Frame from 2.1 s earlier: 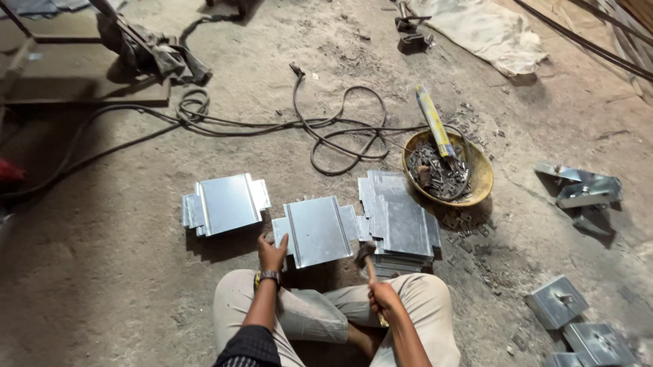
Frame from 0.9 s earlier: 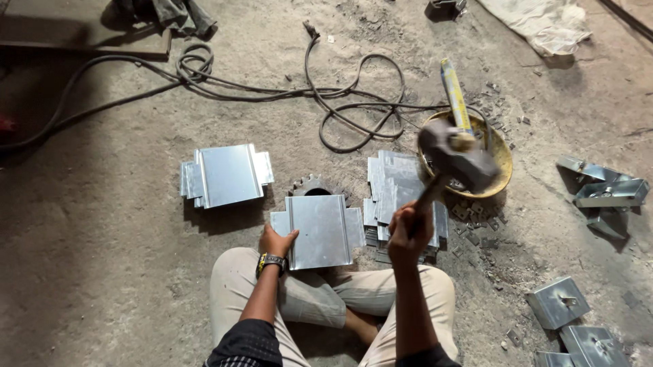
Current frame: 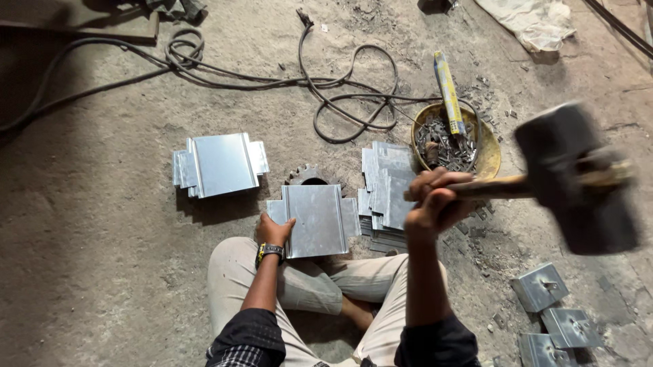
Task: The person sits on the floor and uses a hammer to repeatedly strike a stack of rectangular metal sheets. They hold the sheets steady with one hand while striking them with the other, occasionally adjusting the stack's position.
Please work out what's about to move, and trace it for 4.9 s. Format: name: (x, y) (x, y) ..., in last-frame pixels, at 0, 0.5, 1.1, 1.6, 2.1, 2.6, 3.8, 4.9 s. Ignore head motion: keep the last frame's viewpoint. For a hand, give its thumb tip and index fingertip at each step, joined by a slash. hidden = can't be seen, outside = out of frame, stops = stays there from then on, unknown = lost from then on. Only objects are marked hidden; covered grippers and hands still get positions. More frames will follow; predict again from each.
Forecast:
hammer with wooden handle: (561, 181) (397, 150) (349, 186) (504, 199) (407, 150) (339, 189) (518, 191) (341, 182)
rectangular metal sheet with side tabs: (313, 220) (314, 220) (312, 218) (312, 217) (311, 214) (310, 212) (309, 207) (311, 202)
left hand: (294, 220)/(269, 218) (294, 218)/(270, 217) (294, 217)/(269, 214) (293, 215)/(268, 215) (291, 211)/(267, 211) (290, 211)/(265, 210) (290, 205)/(266, 206) (291, 201)/(266, 201)
right hand: (441, 199)/(432, 190) (386, 206)/(378, 215) (355, 222)/(351, 228) (421, 218)/(410, 209) (388, 210)/(379, 216) (353, 218)/(348, 231) (418, 213)/(408, 208) (348, 223)/(345, 225)

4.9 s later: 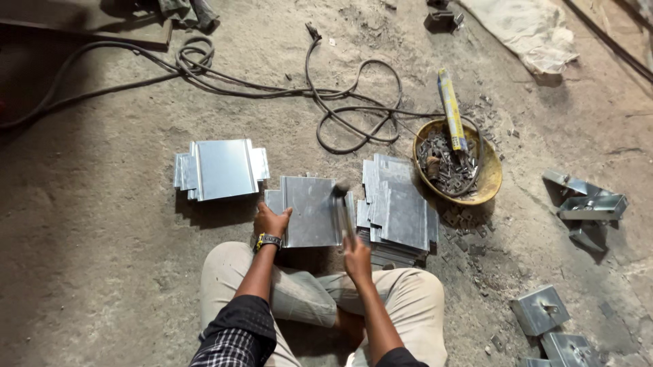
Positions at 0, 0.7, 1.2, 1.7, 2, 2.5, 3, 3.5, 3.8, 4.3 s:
hammer with wooden handle: (341, 193) (367, 185) (516, 168) (358, 171) (543, 211) (371, 174) (394, 182) (501, 158) (371, 181) (555, 209)
rectangular metal sheet with side tabs: (310, 211) (309, 209) (308, 205) (312, 203) (308, 200) (307, 199) (308, 201) (308, 192) stops
left hand: (290, 209)/(266, 208) (289, 206)/(266, 207) (289, 202)/(265, 203) (293, 199)/(267, 198) (290, 197)/(264, 197) (289, 195)/(264, 195) (289, 198)/(264, 199) (288, 190)/(263, 188) stops
right hand: (346, 234)/(343, 235) (358, 225)/(355, 226) (426, 218)/(416, 215) (363, 224)/(358, 233) (424, 221)/(419, 217) (368, 228)/(362, 241) (370, 220)/(366, 222) (429, 216)/(419, 217) (361, 226)/(360, 226) (424, 218)/(419, 217)

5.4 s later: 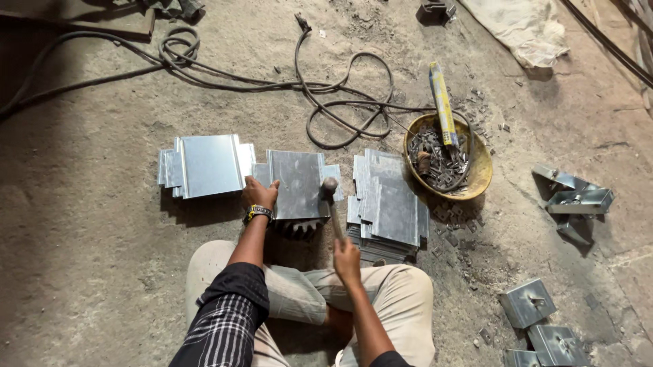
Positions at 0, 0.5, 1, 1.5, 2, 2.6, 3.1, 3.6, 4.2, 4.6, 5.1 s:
hammer with wooden handle: (329, 192) (494, 225) (382, 159) (329, 193) (471, 217) (494, 189) (382, 158) (332, 197) (379, 190) (384, 170) (352, 185)
right hand: (338, 235)/(334, 240) (393, 230)/(390, 226) (363, 225)/(358, 233) (337, 234)/(336, 241) (390, 222)/(385, 225) (404, 224)/(398, 222) (365, 221)/(366, 229) (347, 239)/(343, 248) (358, 230)/(353, 238) (372, 233)/(364, 242) (358, 239)/(352, 248)

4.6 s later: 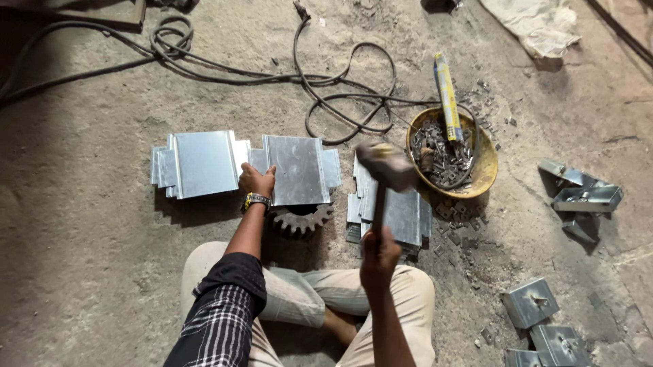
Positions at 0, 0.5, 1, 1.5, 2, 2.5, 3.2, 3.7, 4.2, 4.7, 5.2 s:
hammer with wooden handle: (386, 169) (352, 182) (355, 187) (361, 189) (349, 192) (352, 191) (340, 195) (360, 184) (343, 193) (333, 193) (344, 183)
rectangular metal sheet with side tabs: (295, 170) (294, 171) (294, 172) (295, 172) (295, 173) (297, 175) (294, 176) (299, 188) stops
left hand: (275, 168)/(253, 171) (274, 168)/(250, 170) (274, 168)/(250, 171) (275, 169)/(251, 172) (274, 169)/(250, 172) (276, 172)/(252, 174) (274, 175)/(249, 176) (277, 185)/(251, 183) (278, 186)/(252, 186) stops
right hand: (372, 234)/(364, 243) (358, 238)/(352, 247) (357, 243)/(352, 254) (354, 245)/(352, 248) (349, 234)/(356, 215) (352, 234)/(359, 213) (344, 235)/(347, 217) (357, 232)/(367, 212) (349, 236)/(353, 212) (341, 231)/(341, 214) (349, 225)/(351, 207)

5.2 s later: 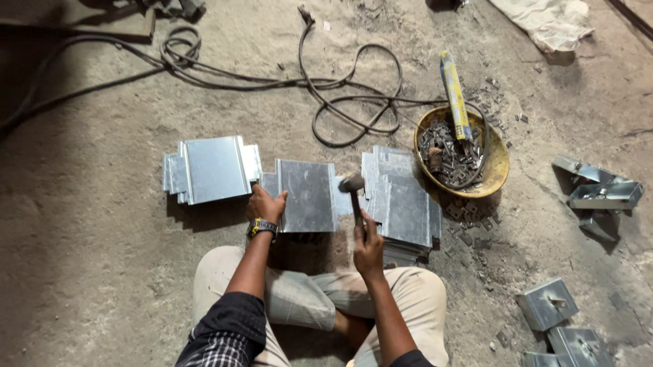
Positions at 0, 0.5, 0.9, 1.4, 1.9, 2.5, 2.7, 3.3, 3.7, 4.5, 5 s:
hammer with wooden handle: (352, 186) (341, 197) (355, 182) (347, 185) (351, 189) (338, 193) (351, 185) (346, 183) (338, 186) (340, 200) (353, 195)
rectangular metal sheet with side tabs: (307, 196) (304, 196) (307, 208) (307, 207) (307, 207) (304, 220) (304, 223) (303, 223) (303, 223) (306, 220) (307, 208)
left hand: (286, 192)/(261, 193) (286, 195)/(260, 194) (285, 205)/(260, 204) (285, 201)/(261, 200) (286, 202)/(261, 200) (283, 216)/(258, 215) (283, 219)/(258, 217) (283, 219)/(257, 217) (282, 219)/(257, 216) (285, 214)/(260, 212) (286, 204)/(262, 204)
right hand: (357, 227)/(359, 209) (349, 236)/(352, 218) (362, 231)/(365, 210) (355, 229)/(359, 210) (357, 229)/(359, 211) (348, 230)/(349, 212) (358, 226)/(361, 208) (352, 224)/(356, 206) (349, 221)/(350, 206) (351, 241)/(350, 226) (360, 237)/(362, 220)

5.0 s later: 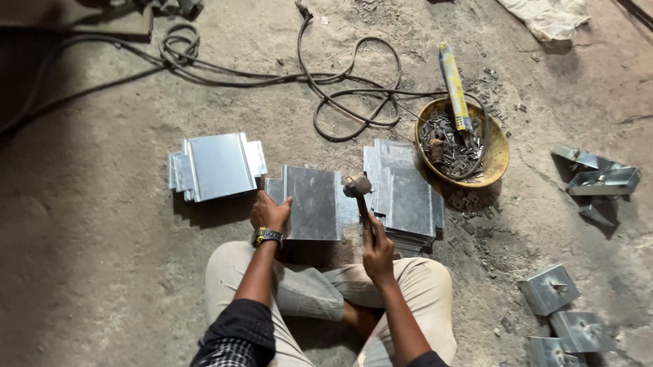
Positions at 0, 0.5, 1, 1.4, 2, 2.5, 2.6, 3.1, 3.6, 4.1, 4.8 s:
hammer with wooden handle: (357, 189) (357, 188) (346, 195) (345, 188) (344, 190) (344, 190) (343, 186) (340, 199) (385, 154) (348, 174) (359, 183)
rectangular metal sheet with side tabs: (311, 203) (310, 199) (310, 196) (311, 188) (311, 190) (307, 186) (308, 185) (304, 188) (298, 205) (295, 206) (296, 197)
left hand: (291, 199)/(266, 200) (289, 194)/(264, 194) (291, 191)/(266, 190) (291, 184)/(266, 184) (291, 184)/(265, 184) (288, 182)/(264, 183) (288, 181)/(263, 183) (286, 186)/(261, 186) (277, 200)/(251, 200) (274, 201)/(246, 199) (275, 191)/(251, 191)
right hand: (365, 229)/(367, 213) (365, 227)/(366, 209) (357, 233)/(357, 216) (357, 225)/(358, 207) (354, 225)/(355, 208) (355, 225)/(354, 208) (353, 223)/(354, 205) (351, 232)/(353, 217) (379, 203)/(385, 187) (357, 208)/(358, 191) (364, 225)/(368, 202)

